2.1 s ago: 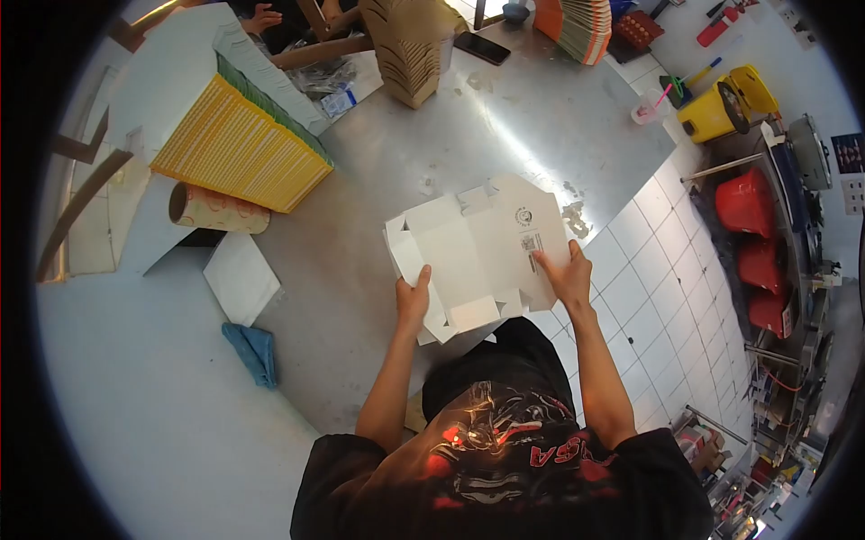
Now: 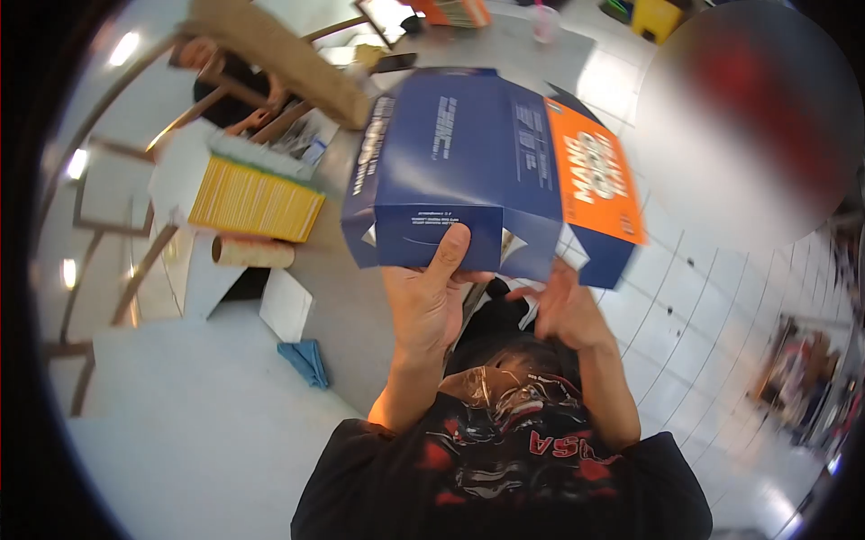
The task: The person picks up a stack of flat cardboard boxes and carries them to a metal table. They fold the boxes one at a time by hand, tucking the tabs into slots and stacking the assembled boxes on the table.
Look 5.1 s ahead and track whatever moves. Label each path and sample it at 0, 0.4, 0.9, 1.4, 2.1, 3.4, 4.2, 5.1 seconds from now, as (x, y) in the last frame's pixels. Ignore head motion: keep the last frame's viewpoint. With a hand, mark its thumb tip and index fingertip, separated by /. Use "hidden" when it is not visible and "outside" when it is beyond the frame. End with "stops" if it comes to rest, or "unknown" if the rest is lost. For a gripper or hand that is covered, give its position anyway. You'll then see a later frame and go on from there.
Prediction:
navy and orange cardboard box: (480, 175) (551, 180) (454, 196) (425, 184) (477, 231) (491, 207) (544, 146) (531, 178)
left hand: (456, 223)/(447, 200) (516, 286)/(507, 246) (452, 270)/(434, 241) (450, 208)/(431, 172) (462, 289)/(460, 243) (450, 206)/(442, 177) (433, 223)/(428, 202) (487, 208)/(489, 175)
right hand: (531, 287)/(534, 233) (635, 284)/(634, 256) (510, 276)/(524, 265) (453, 379)/(454, 361) (555, 266)/(562, 254) (527, 362)/(549, 229) (588, 176)/(594, 158) (585, 229)/(573, 220)

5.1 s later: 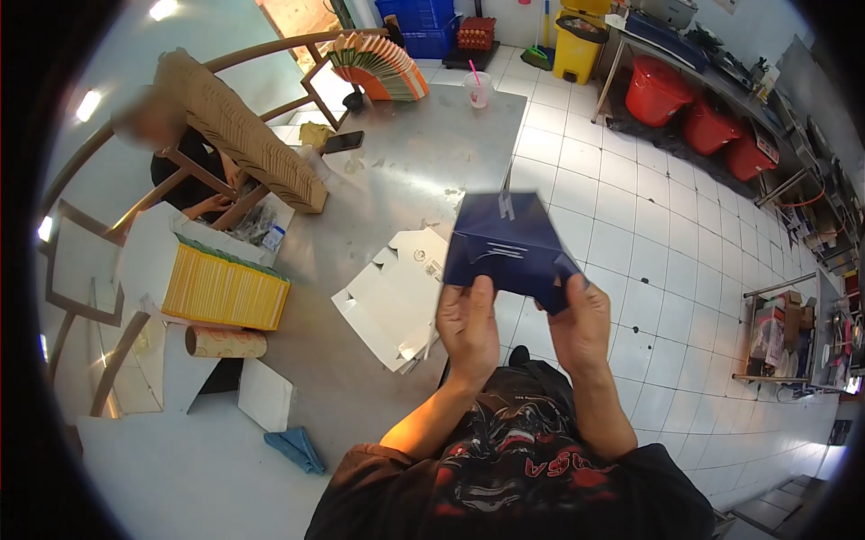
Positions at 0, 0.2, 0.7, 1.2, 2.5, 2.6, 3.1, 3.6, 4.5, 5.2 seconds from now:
navy and orange cardboard box: (508, 247) (497, 224) (502, 262) (519, 285) (495, 297) (486, 297) (414, 278) (375, 326) (310, 249) (310, 249)
left hand: (475, 279)/(472, 251) (475, 286)/(465, 257) (510, 289)/(494, 267) (507, 304)/(510, 278) (483, 339)/(489, 322) (482, 342)/(489, 323) (463, 333)/(437, 299) (352, 331)/(357, 327) (378, 294)/(354, 274) (365, 272)/(363, 268)
right hand: (561, 281)/(549, 275) (593, 265)/(583, 280) (536, 293)/(540, 292) (552, 285)/(548, 266) (509, 307)/(513, 295) (501, 307)/(504, 300) (443, 287)/(458, 264) (389, 313)/(398, 275) (455, 288)/(477, 264) (504, 320)/(512, 314)

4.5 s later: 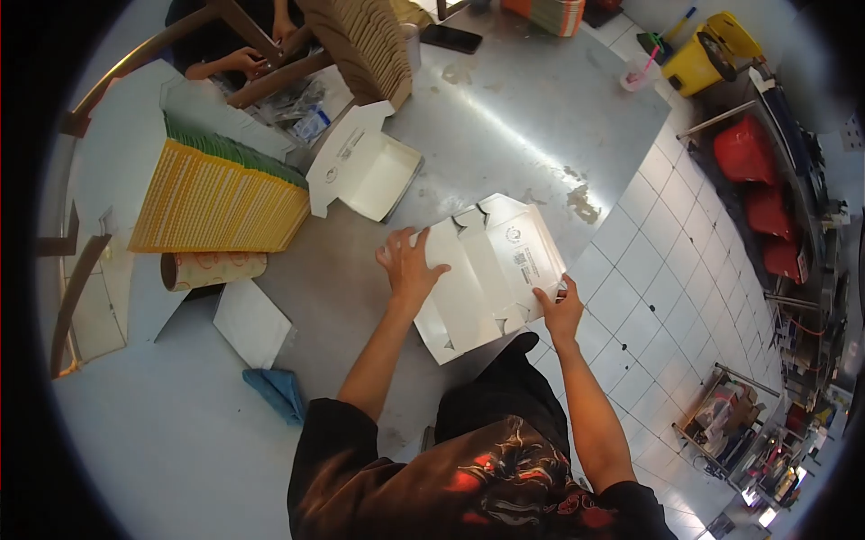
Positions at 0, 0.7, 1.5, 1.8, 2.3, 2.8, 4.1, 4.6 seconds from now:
navy and orange cardboard box: (489, 274) (486, 275) (672, 320) (705, 338) (727, 366) (738, 355) (710, 366) (721, 378)
left hand: (447, 264)/(425, 227) (442, 231)/(441, 226) (622, 387)/(640, 388) (661, 372)/(662, 351) (707, 378)/(716, 352) (716, 381)/(724, 361) (675, 397)/(709, 372) (677, 395)/(710, 389)
right hand: (536, 288)/(567, 271) (563, 335)/(568, 327) (675, 338)/(671, 323) (716, 371)/(722, 358) (725, 398)/(735, 388) (727, 400)/(734, 386) (714, 400)/(717, 400) (720, 421)/(731, 417)

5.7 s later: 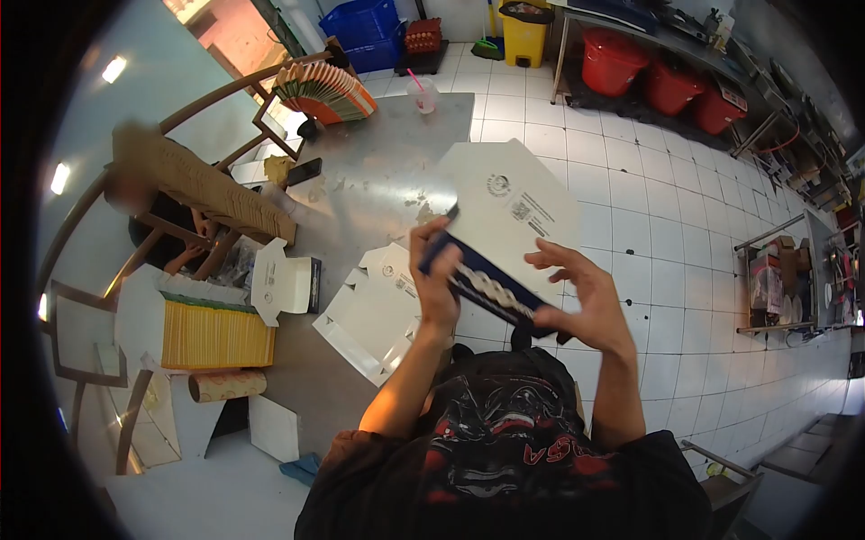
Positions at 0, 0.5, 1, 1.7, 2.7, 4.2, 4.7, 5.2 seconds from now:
navy and orange cardboard box: (497, 250) (525, 234) (526, 198) (527, 163) (478, 219) (494, 271) (454, 267) (424, 241)
left hand: (453, 250)/(445, 222) (438, 235)/(430, 225) (454, 279)/(486, 253) (443, 257)/(467, 236) (472, 261)/(462, 244) (479, 311)/(476, 279) (435, 316)/(442, 292) (425, 327)/(396, 299)
right hand: (530, 321)/(539, 243) (544, 273)/(547, 265) (607, 251)/(602, 223) (562, 249)/(593, 223) (521, 263)/(532, 276) (524, 255)/(530, 241) (466, 285)/(466, 269) (435, 280)/(462, 249)

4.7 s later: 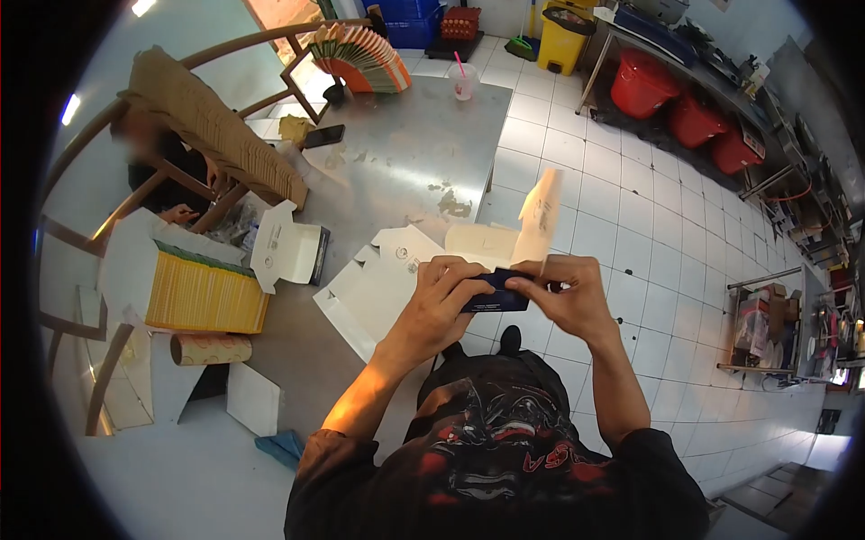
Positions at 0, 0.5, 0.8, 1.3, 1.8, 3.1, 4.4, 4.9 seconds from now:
navy and orange cardboard box: (503, 263) (457, 231) (394, 293) (280, 257) stops
navy and orange cardboard box: hidden hidden hidden hidden (395, 294) (391, 280) (480, 237) (486, 237)
left hand: (469, 310)/(487, 288) (453, 320)/(429, 287) (385, 297)/(370, 278) (285, 279)/(281, 297) (277, 287)/(264, 304) (355, 261)/(352, 260) (408, 249)/(412, 242) (469, 304)/(460, 281)
right hand: (513, 284)/(515, 267) (468, 273)/(498, 245) (412, 289)/(440, 232) (419, 287)/(438, 256) (435, 294)/(457, 260) (433, 296)/(456, 260) (544, 262)/(598, 226) (545, 282)/(551, 262)

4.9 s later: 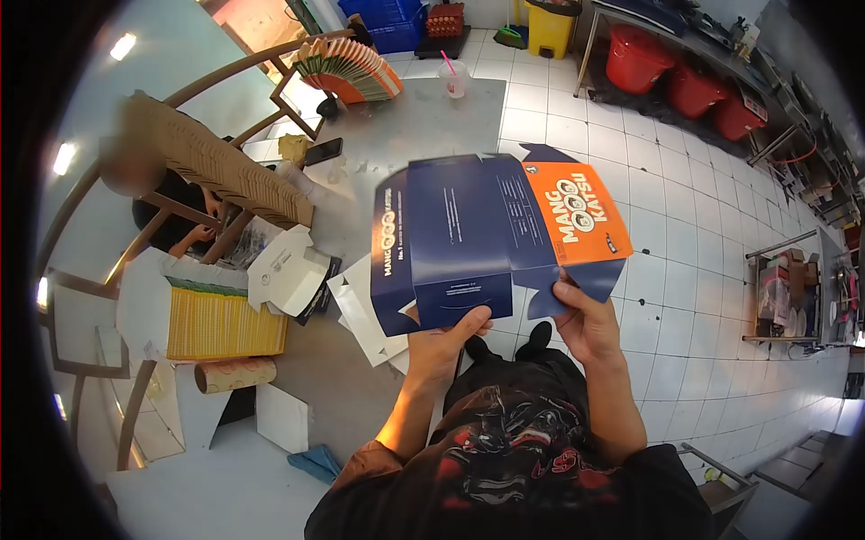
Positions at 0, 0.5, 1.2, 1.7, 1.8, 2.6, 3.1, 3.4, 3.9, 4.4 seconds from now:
navy and orange cardboard box: (493, 240) (481, 239) (471, 254) (509, 273) (511, 290) (518, 306) (518, 292) (492, 267) (547, 241) (534, 253)
left hand: (483, 311)/(471, 289) (454, 300)/(455, 283) (493, 282)/(476, 267) (497, 324)/(502, 305) (502, 329)/(495, 299) (492, 333)/(518, 326) (538, 338)/(505, 282) (429, 250)/(438, 241) (563, 453)/(580, 426) (501, 293)/(506, 271)
right hand: (558, 281)/(564, 259) (539, 293)/(548, 277) (494, 330)/(503, 295) (532, 316)/(535, 306) (548, 301)/(561, 290) (541, 321)/(546, 313) (545, 302)/(548, 278) (530, 361)/(542, 278) (580, 247)/(583, 238) (541, 300)/(543, 284)

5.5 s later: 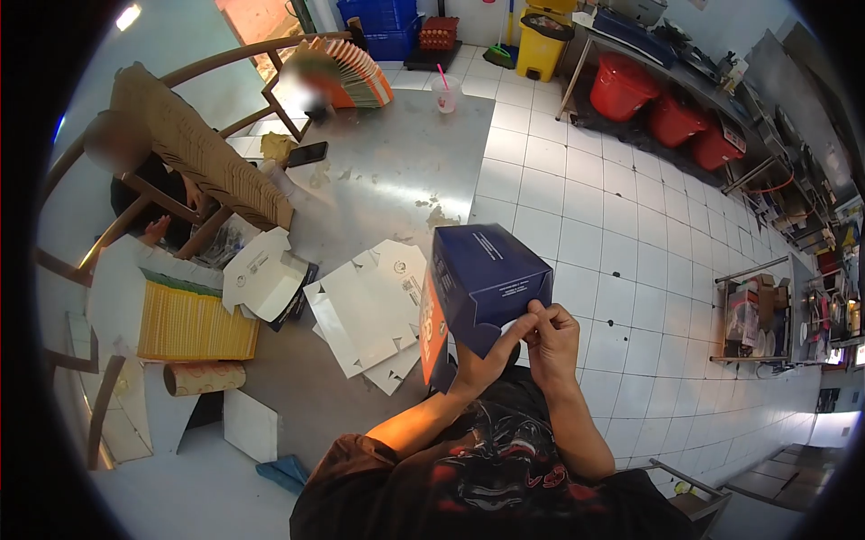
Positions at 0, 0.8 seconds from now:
left hand: (526, 315)/(523, 299) (458, 338)/(464, 317)
right hand: (533, 302)/(537, 323) (498, 296)/(500, 284)

